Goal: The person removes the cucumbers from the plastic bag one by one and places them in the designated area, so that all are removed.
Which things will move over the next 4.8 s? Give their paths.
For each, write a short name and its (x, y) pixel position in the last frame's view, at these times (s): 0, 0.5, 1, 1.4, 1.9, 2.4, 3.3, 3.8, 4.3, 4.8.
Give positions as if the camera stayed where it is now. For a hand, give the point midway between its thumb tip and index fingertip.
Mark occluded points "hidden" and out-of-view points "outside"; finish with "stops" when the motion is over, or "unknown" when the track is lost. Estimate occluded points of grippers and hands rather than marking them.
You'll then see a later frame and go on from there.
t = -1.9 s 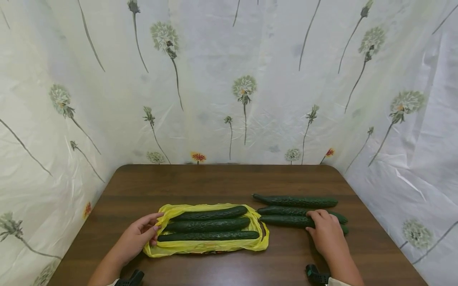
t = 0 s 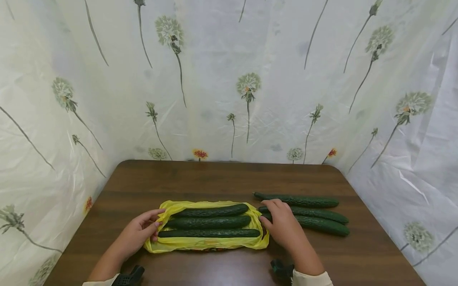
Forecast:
right hand: (267, 208) (248, 215) (241, 220) (238, 223) (234, 224) (226, 228) (223, 234) stops

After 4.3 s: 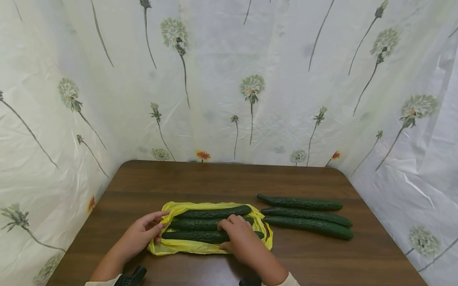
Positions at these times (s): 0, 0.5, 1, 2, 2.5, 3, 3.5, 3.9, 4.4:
long green cucumber: (212, 237) (213, 235) (214, 235) (215, 235) (216, 233) (221, 231) (229, 232) (236, 233) (244, 231)
right hand: (227, 236) (227, 235) (227, 236) (228, 234) (229, 232) (234, 230) (242, 231) (249, 232) (258, 230)

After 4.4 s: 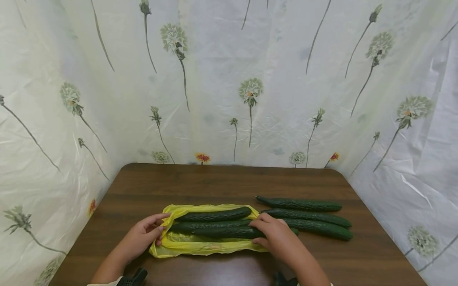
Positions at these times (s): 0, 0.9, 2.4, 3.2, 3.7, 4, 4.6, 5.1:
long green cucumber: (244, 232) (261, 232) (290, 234) (303, 234) (315, 236) stops
right hand: (258, 231) (273, 232) (299, 233) (311, 233) (322, 234) (324, 236) stops

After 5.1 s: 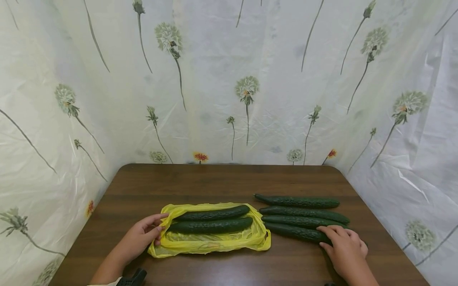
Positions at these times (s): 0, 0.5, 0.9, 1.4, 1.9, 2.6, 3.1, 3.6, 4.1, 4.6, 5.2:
right hand: (324, 235) (318, 230) (312, 227) (292, 225) (269, 217) (247, 214) (237, 217) (230, 218) (228, 223) stops

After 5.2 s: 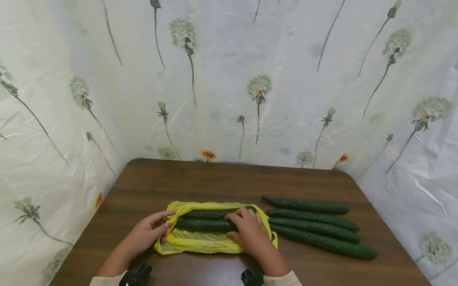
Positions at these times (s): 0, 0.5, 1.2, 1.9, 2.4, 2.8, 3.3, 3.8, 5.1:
thick green cucumber: (217, 226) (217, 224) (217, 222) (222, 224) (233, 223) (244, 225) (250, 228) (264, 230) (286, 239)
right hand: (233, 224) (234, 220) (235, 219) (243, 222) (254, 221) (264, 223) (270, 226) (283, 229) (304, 240)

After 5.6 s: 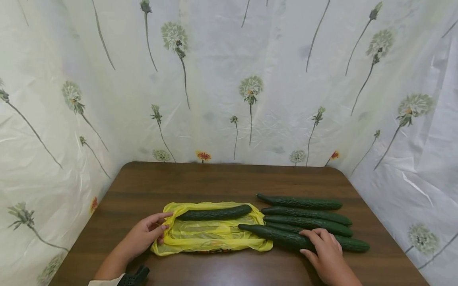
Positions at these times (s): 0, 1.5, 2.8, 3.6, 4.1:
thick green cucumber: (288, 238) (311, 245) (322, 249) stops
right hand: (305, 240) (329, 247) (342, 249) (339, 248) (336, 245)

